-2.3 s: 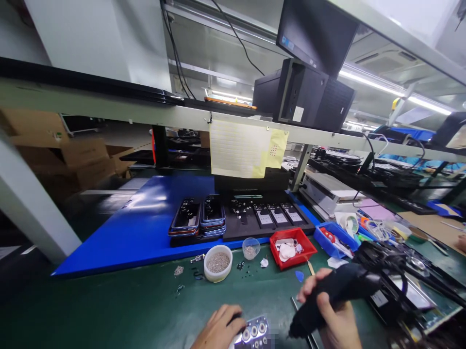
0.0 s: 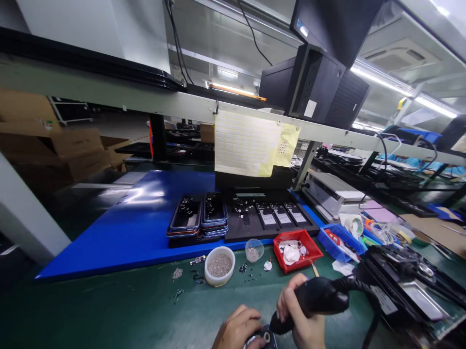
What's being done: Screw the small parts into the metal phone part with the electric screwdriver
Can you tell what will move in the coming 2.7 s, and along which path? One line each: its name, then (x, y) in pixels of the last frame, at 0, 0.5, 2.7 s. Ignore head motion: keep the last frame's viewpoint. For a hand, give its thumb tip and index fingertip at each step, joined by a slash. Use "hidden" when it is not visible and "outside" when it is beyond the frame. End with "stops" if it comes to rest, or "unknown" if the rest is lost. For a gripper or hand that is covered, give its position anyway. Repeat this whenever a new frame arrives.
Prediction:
black electric screwdriver: (312, 300) (311, 304) (320, 318)
metal phone frame with camera rings: (261, 340) (262, 340) (239, 348)
left hand: (263, 340)/(264, 330) (254, 329)/(261, 330) outside/(267, 346)
right hand: (286, 288)/(290, 296) (288, 291)/(291, 298) (296, 300)/(297, 313)

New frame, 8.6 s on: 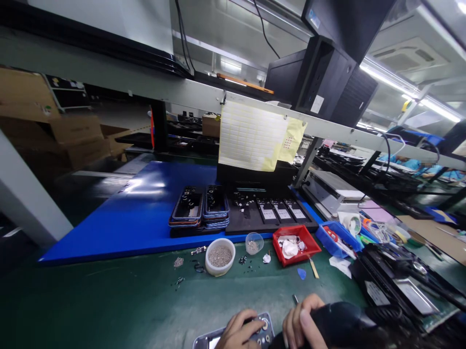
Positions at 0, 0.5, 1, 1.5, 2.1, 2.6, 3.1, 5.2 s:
black electric screwdriver: hidden (318, 300) (304, 284) (300, 286) (302, 285) (317, 292) (311, 288) (312, 292)

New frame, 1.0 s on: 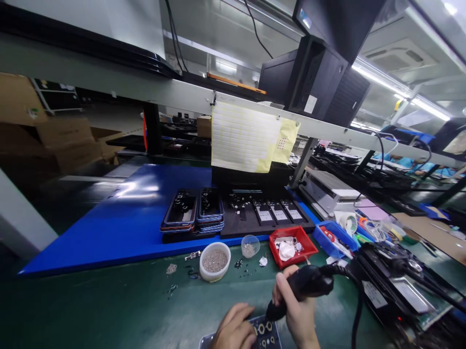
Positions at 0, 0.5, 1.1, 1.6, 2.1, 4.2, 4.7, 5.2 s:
black electric screwdriver: (300, 289) (296, 290) (298, 290) (312, 298) (306, 293) (308, 298) (306, 302) (319, 307)
left hand: (246, 333)/(253, 338) (246, 328)/(251, 333) (251, 335)/(259, 335) (251, 331)/(259, 330) (249, 326)/(256, 333) (254, 326)/(254, 325) unknown
right hand: (280, 274)/(285, 284) (271, 280)/(277, 287) (274, 280)/(279, 289) (288, 285)/(290, 294) (283, 280)/(285, 290) (284, 286)/(286, 294) (285, 288)/(286, 296) (295, 292)/(295, 302)

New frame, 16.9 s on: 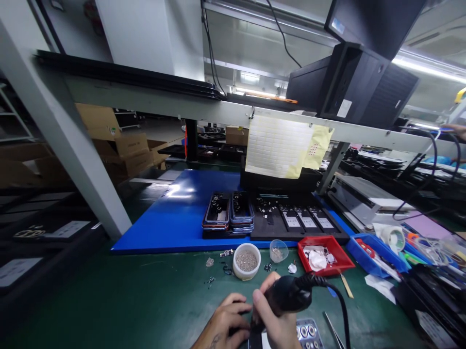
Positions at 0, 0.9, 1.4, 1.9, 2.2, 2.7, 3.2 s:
black electric screwdriver: (282, 299) (287, 305) (290, 306) (294, 306) (302, 305) (303, 310) (294, 309)
left hand: (249, 340)/(256, 338) (248, 323)/(252, 331) (251, 324)/(256, 335) (249, 333)/(253, 335) outside/(256, 343) (251, 346)/(257, 347) outside

